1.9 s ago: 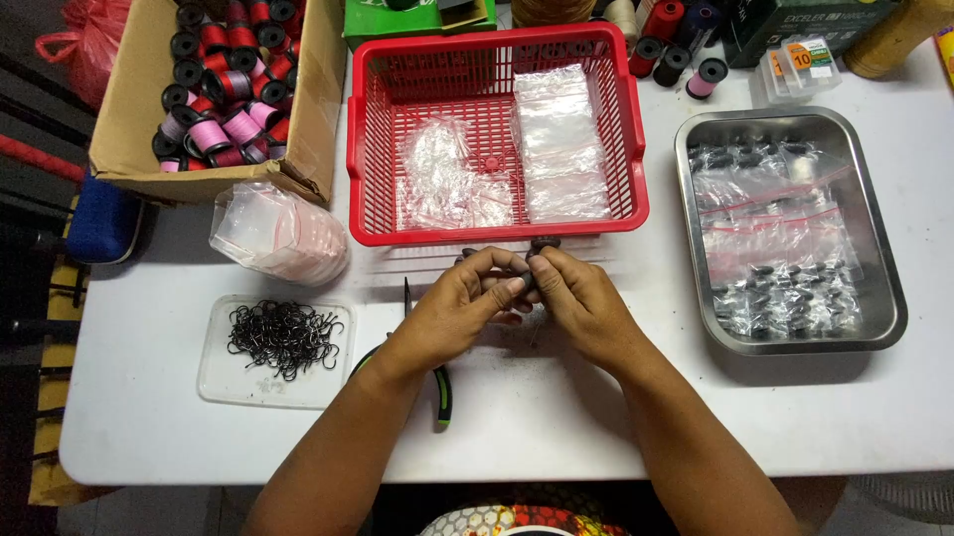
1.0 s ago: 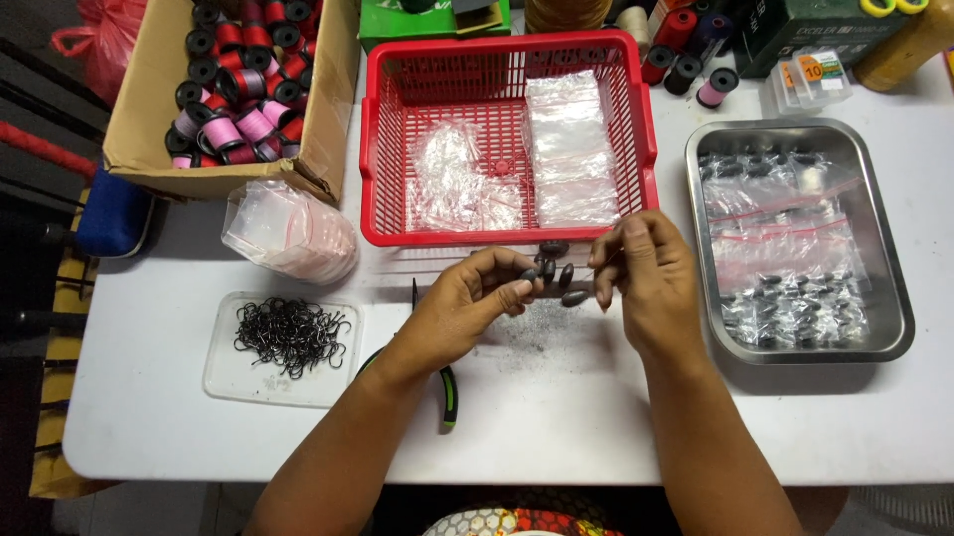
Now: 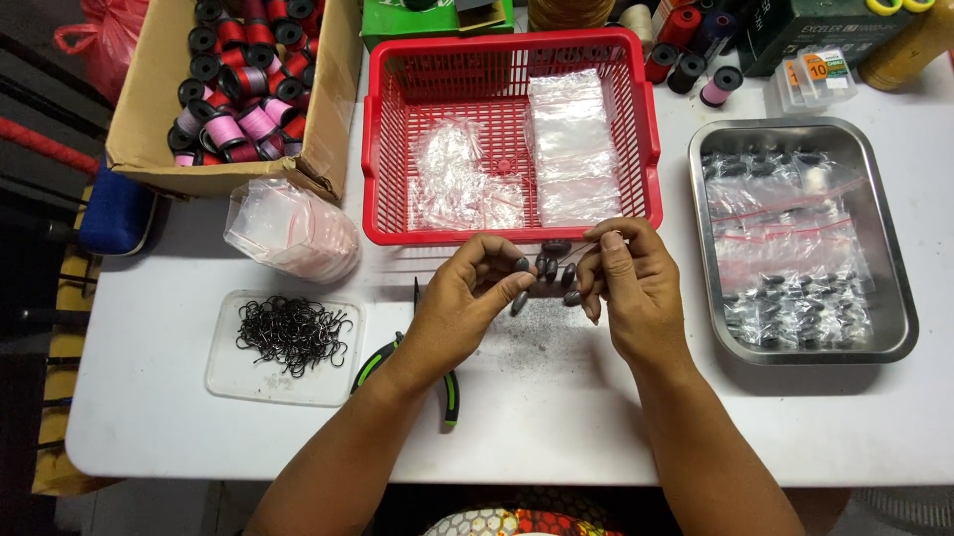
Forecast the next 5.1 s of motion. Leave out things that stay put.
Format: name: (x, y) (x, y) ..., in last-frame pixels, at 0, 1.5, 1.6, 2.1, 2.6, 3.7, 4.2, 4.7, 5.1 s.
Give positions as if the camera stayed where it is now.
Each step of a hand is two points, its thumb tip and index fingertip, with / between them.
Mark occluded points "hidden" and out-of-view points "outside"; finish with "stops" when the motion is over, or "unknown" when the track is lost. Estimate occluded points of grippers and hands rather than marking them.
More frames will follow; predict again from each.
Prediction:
gray oval lead sinker: (522, 265) (527, 267) (529, 269) (530, 273) (531, 273) (524, 286) (535, 274) (533, 278) (543, 279)
thin metal needle: (578, 244) (570, 250) (570, 250) (570, 252) (569, 254) hidden hidden (546, 310) (561, 316)
left hand: (528, 277)/(522, 257) (533, 278)/(539, 258) (535, 278)/(539, 260) (536, 281)/(543, 264) (537, 283)/(542, 263) (544, 298)/(531, 276) (536, 282)/(544, 267) (544, 286)/(545, 268) (537, 276)/(555, 274)
right hand: (609, 233)/(590, 233) (601, 239)/(579, 237) (601, 239)/(579, 237) (601, 238)/(579, 237) (602, 238)/(579, 238) (546, 271)/(536, 292) (552, 265)/(541, 287) (562, 260)/(552, 284) (560, 259)/(553, 287)

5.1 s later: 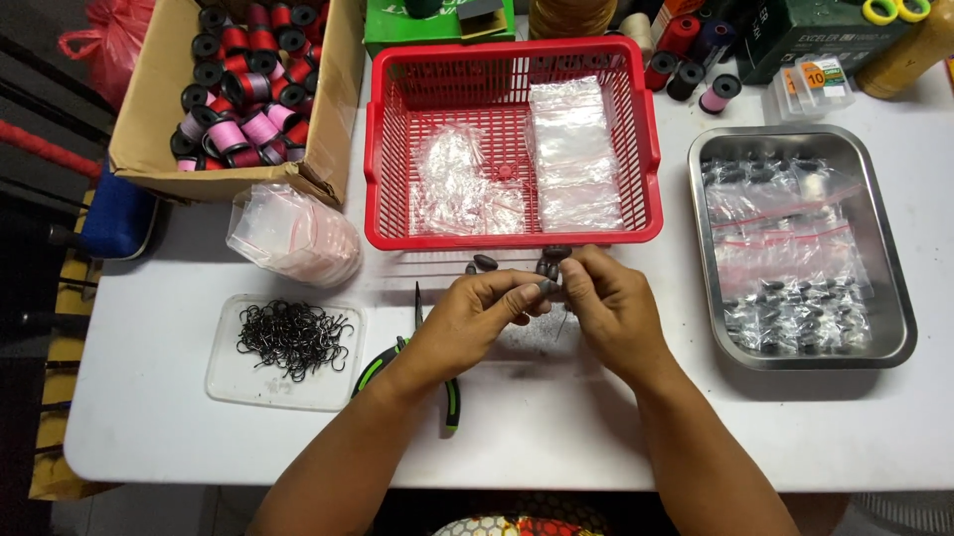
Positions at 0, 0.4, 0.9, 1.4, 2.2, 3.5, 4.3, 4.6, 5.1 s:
gray oval lead sinker: (544, 286) (544, 290) (541, 285) (523, 290) (541, 287) stops
thin metal needle: (562, 323) (555, 330) hidden hidden (558, 321) (560, 315) (554, 309) stops
left hand: (539, 283)/(556, 281) (535, 286)/(555, 290) (536, 286)/(552, 283) (541, 303)/(533, 279) (538, 286)/(544, 280) (539, 291)/(547, 276) stops
right hand: (561, 266)/(554, 294) (563, 267)/(555, 298) (553, 274)/(554, 308) (564, 266)/(555, 298) (567, 259)/(554, 288) (555, 266)/(536, 258) (556, 261)/(538, 252) (581, 255)/(560, 251) (572, 257)/(553, 256)

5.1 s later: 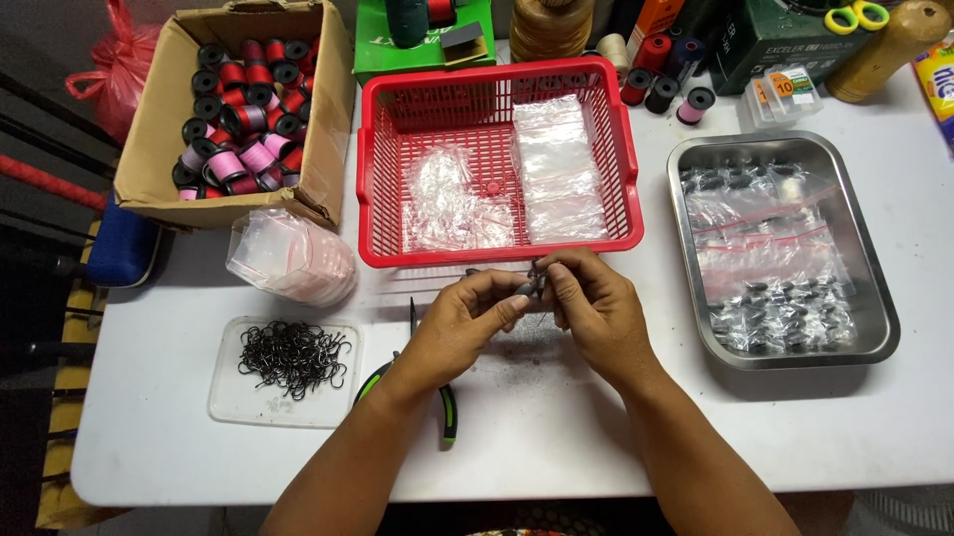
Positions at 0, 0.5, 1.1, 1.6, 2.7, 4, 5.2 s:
right hand: (556, 266)/(538, 266) (534, 271)/(517, 262) (537, 270)/(523, 272) (541, 278)/(529, 288) (538, 274)/(529, 278) (533, 278)/(516, 266) (550, 269)/(534, 251)

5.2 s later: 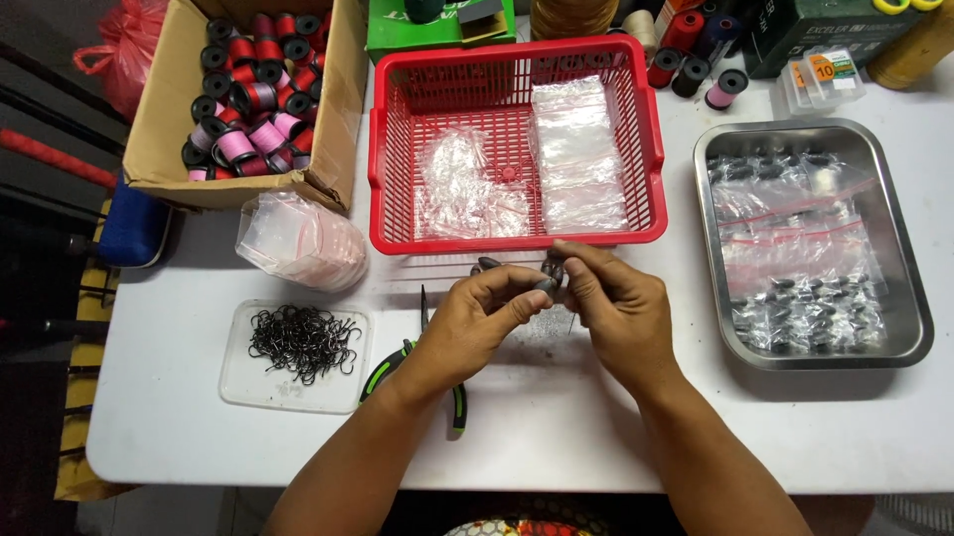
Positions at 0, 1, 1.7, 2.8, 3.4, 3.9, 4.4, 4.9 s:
gray oval lead sinker: (546, 286) (547, 284) (542, 282) (518, 264) (515, 273) (516, 269) (526, 271) (530, 283)
thin metal needle: (572, 322) hidden hidden (584, 256) (578, 261) (583, 260) (595, 256) (575, 266)
left hand: (555, 291)/(563, 275) (540, 282)/(562, 284) (541, 284)/(561, 282) (513, 264)/(518, 244) (507, 258)/(510, 263) (511, 264)/(528, 252) (529, 277)/(533, 257) (542, 293)/(540, 270)
right hand: (568, 261)/(552, 242) (558, 269)/(542, 251) (560, 266)/(544, 249) (603, 250)/(594, 241) (602, 256)/(592, 250) (607, 255)/(597, 249) (620, 252)/(607, 244) (597, 262)/(585, 253)

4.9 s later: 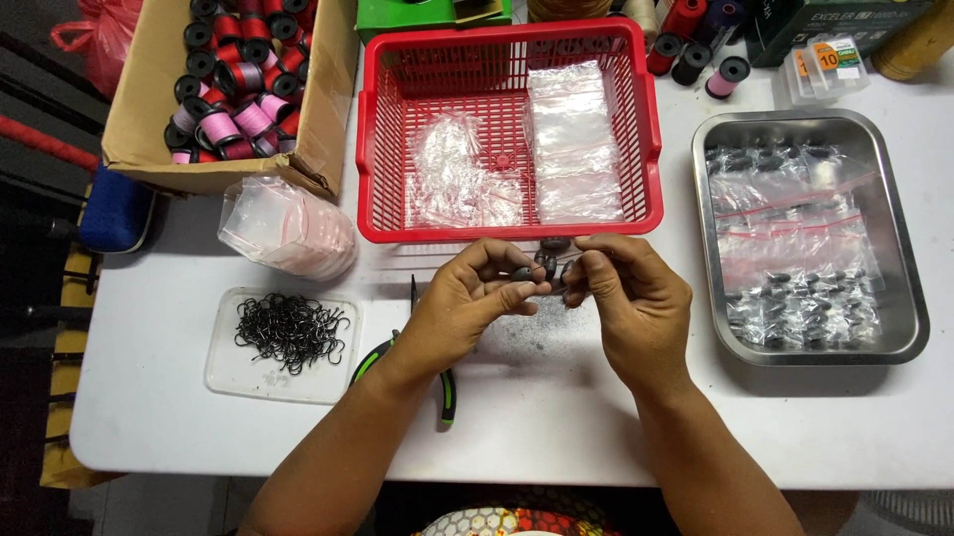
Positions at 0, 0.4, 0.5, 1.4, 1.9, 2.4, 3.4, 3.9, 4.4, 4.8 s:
gray oval lead sinker: (520, 274) (526, 276) (529, 280) (517, 275) (503, 257) (503, 266) (520, 271) (522, 272) (540, 285) (540, 286)
thin metal needle: (566, 258) (579, 263) (584, 265) (613, 278) (593, 271) hidden hidden hidden hidden (574, 309)
left hand: (532, 284)/(531, 261) (538, 287)/(537, 260) (541, 290)/(540, 266) (533, 288)/(526, 263) (495, 255)/(509, 231) (490, 241)/(501, 254) (528, 279)/(528, 253) (530, 280)/(531, 253) (544, 290)/(552, 265) (543, 291)/(555, 268)
right hand: (589, 253)/(577, 244) (575, 256)/(562, 243) (566, 257)/(551, 243) (674, 212)/(653, 198) (618, 232)/(614, 225) (591, 258)/(584, 246) (578, 264)/(566, 256) (579, 266)/(564, 256) (567, 260)/(549, 233) (591, 246)/(573, 237)

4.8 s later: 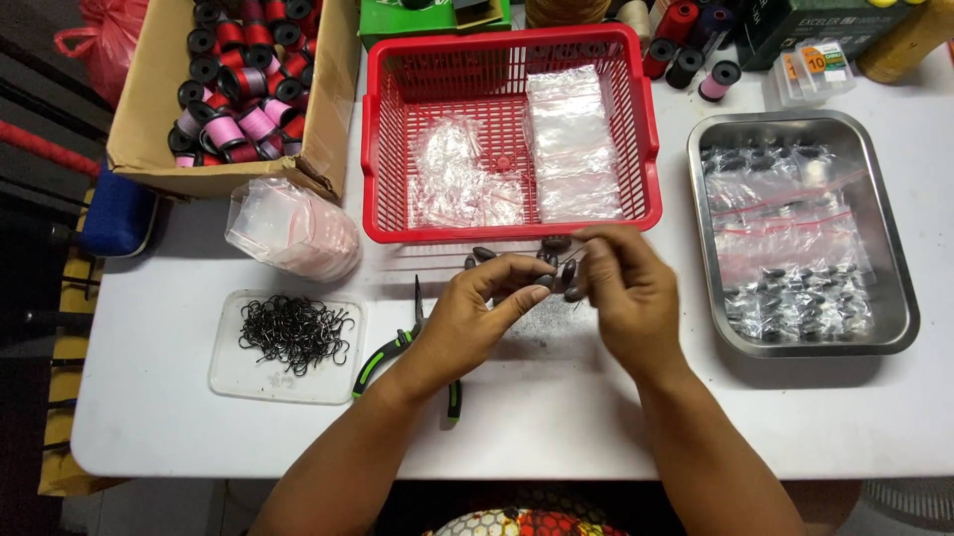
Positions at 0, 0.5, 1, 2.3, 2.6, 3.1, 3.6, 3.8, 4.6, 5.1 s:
gray oval lead sinker: (544, 281) (508, 246) (512, 244) (429, 218) (464, 238) (496, 260) (476, 252) (482, 219) (555, 168) (541, 163)
thin metal needle: (577, 304) (652, 250) hidden (627, 255) hidden hidden hidden hidden hidden hidden
dark folded sandpaper piece: hidden hidden hidden hidden (464, 19) (466, 7) outside (699, 38) (645, 115) (607, 144)
left hand: (546, 286)/(558, 264) (507, 253)/(516, 222) (512, 250)/(511, 224) (440, 228)/(431, 207) (476, 252)/(476, 233) (504, 275)/(503, 248) (493, 262)/(498, 235) (494, 229)/(506, 208) (573, 188)/(555, 161) (561, 182)/(539, 155)
right hand: (593, 242)/(575, 234) (698, 197)/(696, 186) (647, 200)/(638, 195) (649, 219)/(643, 201) (606, 158)/(594, 149) (466, 53)/outside outside (707, 55)/(750, 34) (641, 156)/(647, 63) (615, 174)/(576, 125)

